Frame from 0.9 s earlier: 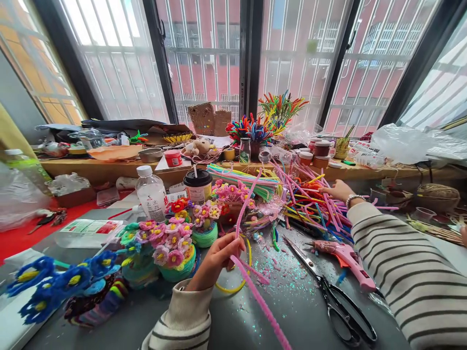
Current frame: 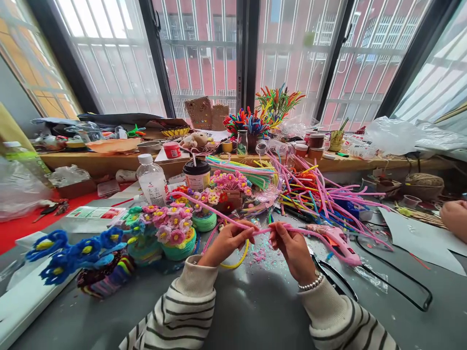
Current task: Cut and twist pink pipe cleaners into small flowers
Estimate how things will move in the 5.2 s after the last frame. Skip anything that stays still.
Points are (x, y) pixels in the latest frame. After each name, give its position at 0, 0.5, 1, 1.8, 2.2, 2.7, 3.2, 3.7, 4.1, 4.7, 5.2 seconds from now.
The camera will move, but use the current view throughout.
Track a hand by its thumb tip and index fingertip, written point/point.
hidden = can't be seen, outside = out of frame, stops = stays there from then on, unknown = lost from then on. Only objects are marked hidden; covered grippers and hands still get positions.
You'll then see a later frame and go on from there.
pink pipe cleaner: (215, 212) (259, 213) (265, 220) (284, 213) (283, 211) (313, 216) (299, 218) (293, 243) (302, 252) (296, 246) (283, 244)
pink pipe cleaner: (303, 232) (299, 223) (261, 230) (221, 304) (224, 306) (226, 310) (228, 303) (224, 298) (219, 292) (216, 309) (217, 321)
left hand: (254, 231)/(258, 233) (248, 228)/(246, 234) (221, 212)/(216, 221) (248, 236)/(251, 252) (254, 241)/(250, 253) (254, 239)/(249, 248) (257, 248)/(257, 253) (258, 245)/(258, 252) (247, 228)/(245, 232) (264, 258)/(269, 265) (256, 235)/(254, 238)
right hand: (278, 226)/(269, 228) (301, 216)/(293, 223) (313, 212)/(305, 218) (321, 210)/(318, 206) (308, 213)/(302, 209) (282, 228)/(273, 226) (301, 218)/(293, 222) (298, 218)/(290, 212) (295, 220)/(288, 219) (305, 216)/(299, 215) (284, 229)/(278, 225)

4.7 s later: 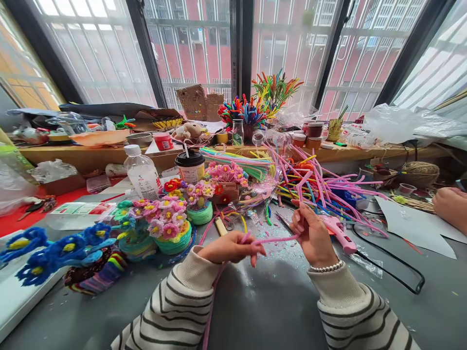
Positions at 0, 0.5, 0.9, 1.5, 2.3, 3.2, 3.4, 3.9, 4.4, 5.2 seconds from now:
pink pipe cleaner: (293, 236) (280, 234) (279, 237) (279, 237) (279, 233) (261, 230) (262, 235) (261, 231) (270, 226) (275, 224)
pink pipe cleaner: (211, 301) (213, 313) (215, 314) (215, 315) (218, 313) (215, 300) (214, 299) (214, 295) (211, 313) (210, 316)
left hand: (260, 249)/(266, 256) (252, 226)/(251, 230) (249, 225)/(245, 212) (249, 223)/(248, 219) (243, 219)/(244, 220) (239, 218)/(238, 221) (242, 219)/(241, 224) (244, 221)/(247, 217) (252, 235)/(251, 241) (256, 248)/(255, 254)
right hand: (302, 206)/(296, 205) (281, 219)/(274, 216) (281, 220)/(274, 218) (280, 221)/(275, 222) (280, 217)/(280, 224) (273, 235)/(288, 250) (274, 240)/(292, 255) (276, 237)/(274, 252) (286, 226)/(282, 219) (297, 208)/(294, 208)

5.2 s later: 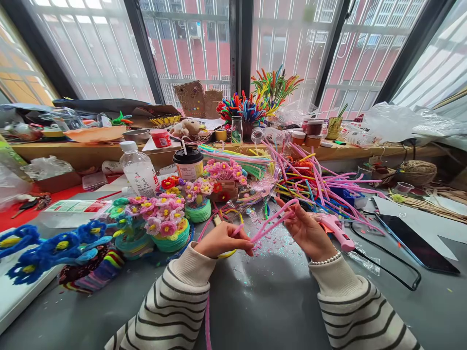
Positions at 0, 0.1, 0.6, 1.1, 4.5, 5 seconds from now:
pink pipe cleaner: (273, 221) (273, 223) (272, 234) (265, 248) (251, 260) (244, 242)
pink pipe cleaner: (207, 313) (206, 314) (206, 322) (204, 323) (204, 325) (205, 316)
left hand: (254, 246)/(252, 251) (254, 251)/(253, 256) (258, 267)/(252, 267) (254, 286)/(250, 280) (260, 248)/(248, 252) (253, 231)/(247, 235)
right hand: (295, 205)/(293, 205) (296, 204)/(293, 204) (294, 204)/(293, 206) (285, 210)/(281, 214) unknown

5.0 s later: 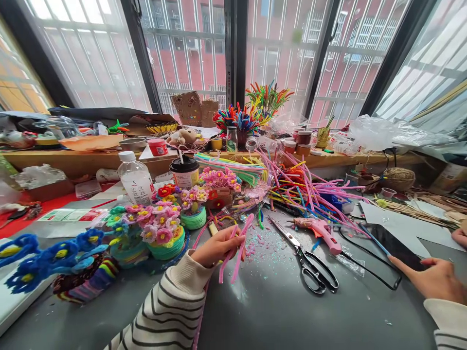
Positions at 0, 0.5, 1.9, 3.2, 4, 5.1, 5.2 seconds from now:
pink pipe cleaner: (238, 248) (240, 246) (246, 247) (210, 212) (216, 203) (190, 207) (192, 206)
pink pipe cleaner: (200, 321) (200, 328) (200, 329) (246, 294) (255, 253) (247, 233) (251, 228)
left hand: (247, 237)/(241, 242) (250, 246)/(246, 243) (247, 236)/(250, 246) (214, 212)/(217, 215) (225, 215)/(224, 227) (208, 212)/(213, 224) (206, 212)/(211, 225)
right hand: (394, 259)/(428, 268) (266, 225)/(265, 236) (268, 219)/(260, 225) (242, 262)/(234, 252) (269, 230)/(253, 243) (254, 233)/(266, 251) (259, 227)/(269, 246)

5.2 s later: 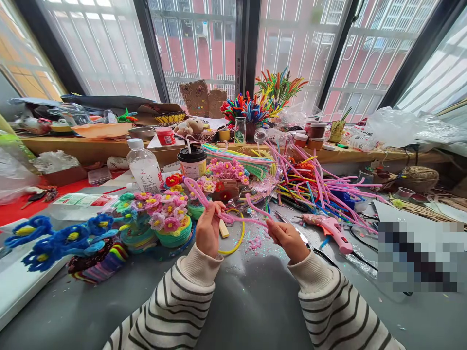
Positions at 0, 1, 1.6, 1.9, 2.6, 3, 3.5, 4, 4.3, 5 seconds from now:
pink pipe cleaner: (199, 195) (253, 223) (255, 225) (255, 226) (252, 216) (267, 242) (268, 250) (259, 228) (257, 223) (242, 213)
pink pipe cleaner: (259, 221) (236, 268) (250, 269) (244, 256) (240, 255) (253, 256) (250, 261) (270, 223) (270, 220) (266, 218)
left hand: (213, 202)/(218, 215) (258, 235)/(256, 241) (261, 242)/(261, 246) (261, 238)/(263, 243) (256, 229)/(263, 235) (266, 255)/(271, 267) (264, 263)/(268, 280) (261, 235)/(260, 250) (259, 233)/(259, 241) (251, 225)/(253, 222)
right hand: (268, 220)/(277, 240) (262, 229)/(258, 233) (264, 227)/(266, 227) (269, 223)/(267, 213) (268, 229)/(263, 228) (272, 218)/(268, 221) (266, 225)/(259, 226) (284, 212)/(282, 212) (288, 211)/(284, 212) (289, 209)/(287, 212)

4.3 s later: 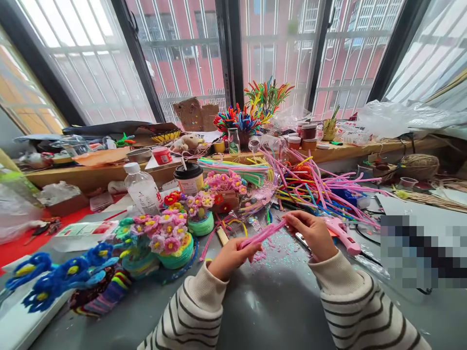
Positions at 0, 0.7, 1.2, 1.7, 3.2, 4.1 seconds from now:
pink pipe cleaner: (259, 234) (242, 225) (245, 227) (243, 224) (255, 234) (231, 222)
pink pipe cleaner: (271, 229) (267, 228) (273, 229) (273, 229) (253, 252) (239, 226)
black-handled scissors: (303, 243) (303, 243) (303, 243) (303, 243) (303, 243) (314, 258)
left hand: (261, 244)/(262, 253) (252, 237)/(255, 233) (257, 243)/(258, 237) (256, 242)/(253, 242) (261, 246)/(265, 253) (244, 230)/(247, 224)
right hand: (287, 218)/(284, 220) (288, 217)/(287, 220) (293, 214)/(294, 219) (299, 213)/(301, 224) (277, 225)/(276, 229) (328, 281)/(332, 277)

